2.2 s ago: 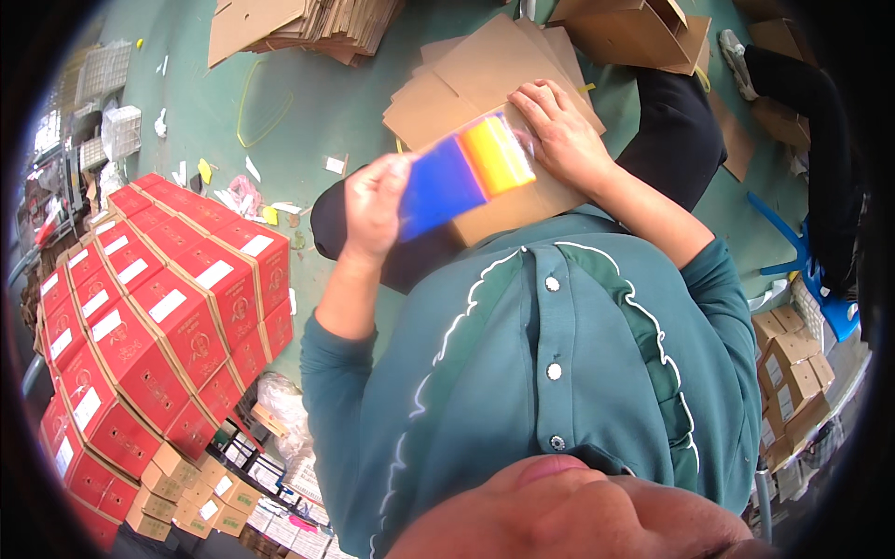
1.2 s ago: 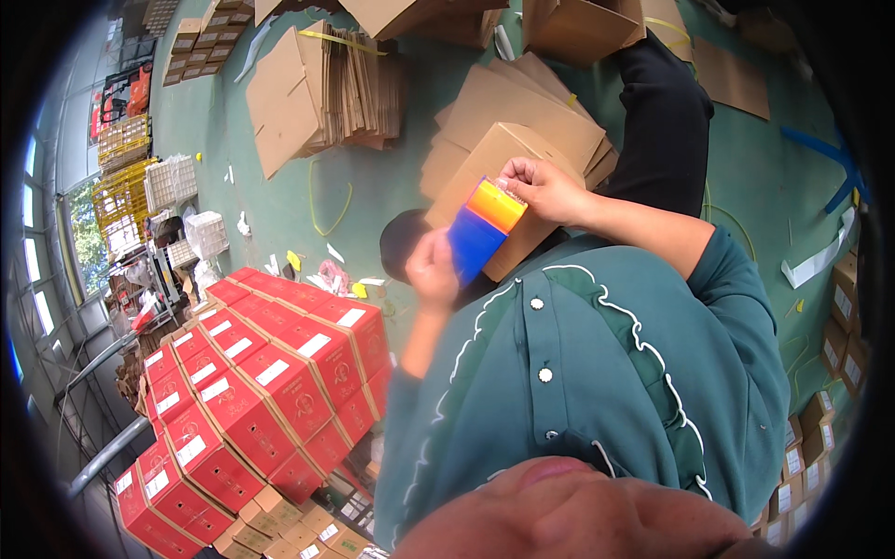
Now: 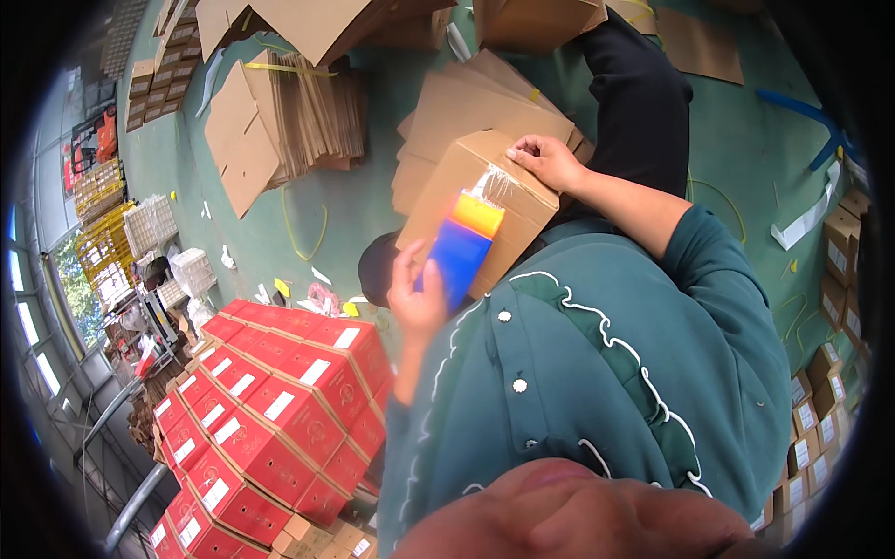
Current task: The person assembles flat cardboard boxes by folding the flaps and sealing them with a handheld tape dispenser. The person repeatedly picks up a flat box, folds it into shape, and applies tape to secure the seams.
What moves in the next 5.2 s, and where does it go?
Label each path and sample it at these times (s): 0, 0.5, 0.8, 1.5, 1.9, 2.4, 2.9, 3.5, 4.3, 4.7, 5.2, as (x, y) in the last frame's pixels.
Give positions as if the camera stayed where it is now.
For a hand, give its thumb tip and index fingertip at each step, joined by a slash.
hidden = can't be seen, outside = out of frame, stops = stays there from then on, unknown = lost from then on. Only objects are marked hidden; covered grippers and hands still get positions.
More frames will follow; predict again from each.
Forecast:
blue and orange tape dispenser: (461, 246) (466, 248) (494, 240) (424, 311) (397, 316) (458, 237) (443, 272) (453, 276) (472, 205) (433, 220) (461, 209)
small brown cardboard box: (482, 203) (482, 204) (497, 196) (482, 234) (454, 246) (442, 251) (459, 235) (506, 202) hidden outside outside
small brown cardboard box: (468, 109) (468, 109) (468, 109) (468, 109) (468, 109) (468, 109) (468, 109) (468, 109) (468, 109) (478, 161) (469, 164)
left hand: (429, 260)/(419, 240) (438, 261)/(425, 242) (471, 246)/(458, 222) (413, 318)/(398, 290) (383, 322)/(372, 297) (457, 225)/(450, 220) (478, 252)/(466, 203) (476, 251)/(478, 253) (461, 209)/(406, 172) (439, 225)/(404, 216) (491, 231)/(483, 203)
right hand: (507, 158)/(517, 149) (490, 120)/(487, 123) (399, 138)/(409, 131) (450, 244)/(450, 231) (455, 240)/(450, 226) (469, 236)/(439, 217) (447, 192)/(397, 178) (523, 120)/(508, 139) unknown

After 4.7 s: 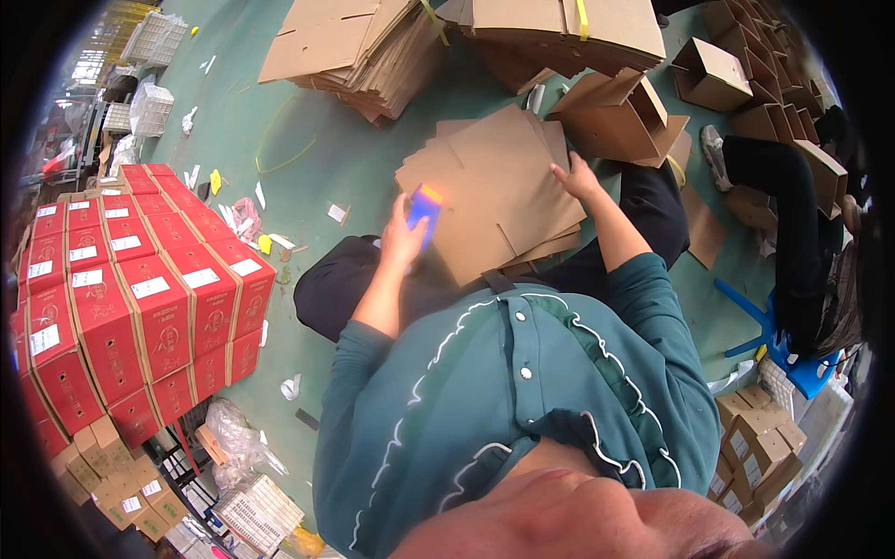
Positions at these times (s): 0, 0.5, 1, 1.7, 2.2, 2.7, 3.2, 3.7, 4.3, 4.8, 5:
blue and orange tape dispenser: (422, 212) (444, 221) (320, 195) (424, 142) (411, 128) (408, 167) (406, 135) (405, 145) (416, 146) (423, 131) (423, 125)
small brown cardboard box: (489, 193) (484, 190) (473, 139) (501, 173) (522, 145) (516, 186) (514, 198) (501, 205) (501, 206) (511, 212) (509, 207)
left hand: (425, 220)/(401, 192) (456, 255)/(465, 228) (350, 213)/(349, 199) (466, 158)/(444, 135) (447, 158)/(440, 140) (454, 193)/(436, 173) (477, 182)/(434, 138) (472, 186)/(436, 153) (421, 173)/(424, 158) (460, 159)/(451, 149) (465, 166)/(456, 155)
right hand: (549, 164)/(567, 151) (545, 169)/(564, 175) (592, 164)/(573, 154) (507, 214)/(513, 164) (590, 124)/(587, 87) (544, 148)/(575, 111) (519, 156)/(577, 118) (528, 270)/(520, 207) (531, 218)/(520, 158) (535, 261)/(512, 196) (535, 252)/(508, 192)

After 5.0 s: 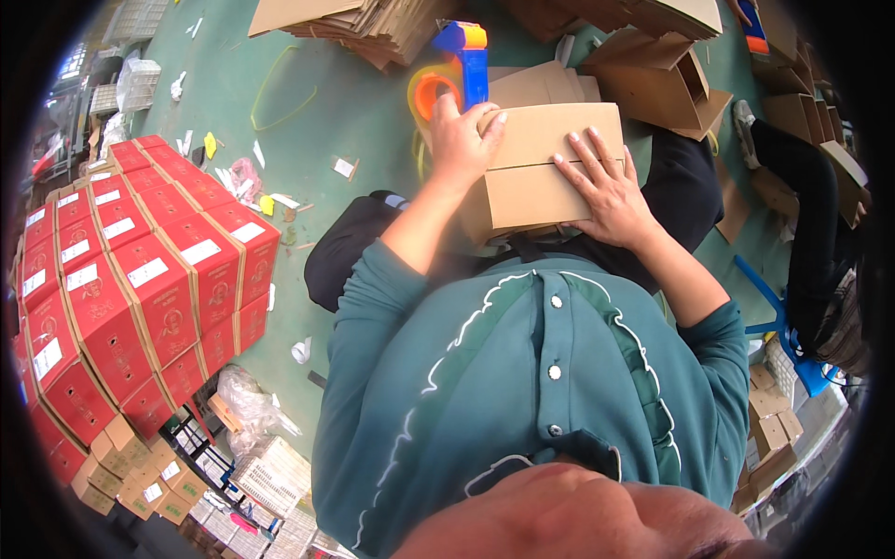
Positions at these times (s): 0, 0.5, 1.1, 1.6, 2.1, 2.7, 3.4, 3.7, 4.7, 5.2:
blue and orange tape dispenser: (456, 70) (456, 50) (532, 148) (529, 149) (527, 159) (539, 165) (570, 203) (569, 211) (407, 177) (433, 179)
small brown cardboard box: (548, 168) (547, 154) (553, 171) (570, 170) (559, 168) (541, 161) (545, 167) (566, 167) (547, 179) (542, 182)
left hand: (504, 120)/(494, 107) (466, 86)/(470, 79) (498, 119)/(503, 124) (494, 124)/(501, 125) (501, 144)/(504, 129) (517, 146)/(514, 134) (552, 194)/(548, 179) (554, 208)/(552, 186) (390, 176)/(397, 152) (416, 177)/(423, 161)
right hand: (577, 223)/(555, 155) (571, 213)/(558, 147) (551, 216)/(551, 150) (588, 137)/(562, 144) (630, 143)/(622, 146) (587, 144)/(583, 148) (584, 90)/(579, 125) (468, 152)/(474, 155) (506, 160)/(495, 159) (531, 186)/(502, 164)

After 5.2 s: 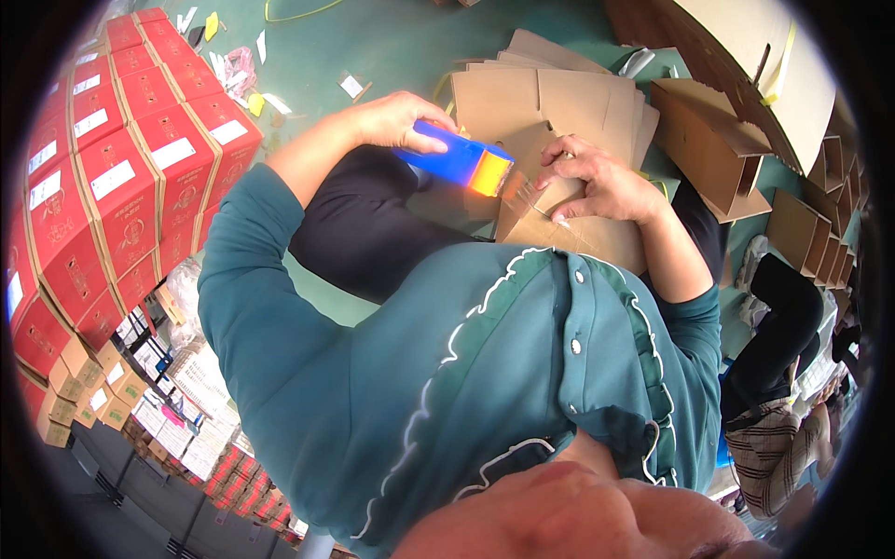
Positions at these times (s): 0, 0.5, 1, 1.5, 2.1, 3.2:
blue and orange tape dispenser: (456, 158) (457, 155) (487, 164) (455, 112) (458, 148) (464, 150)
small brown cardboard box: (571, 217) (568, 204) (572, 214) (577, 220) (591, 199) (860, 270)
left hand: (439, 152)/(451, 132) (444, 149)/(442, 143) (495, 157)/(462, 140) (488, 145)/(475, 116) (493, 166)/(558, 145) (466, 147)/(472, 98)
right hand: (559, 220)/(542, 186) (560, 219)/(543, 184) (549, 241)/(547, 197) (537, 191)/(552, 116) (642, 243)/(686, 218) (780, 200)/(774, 182)

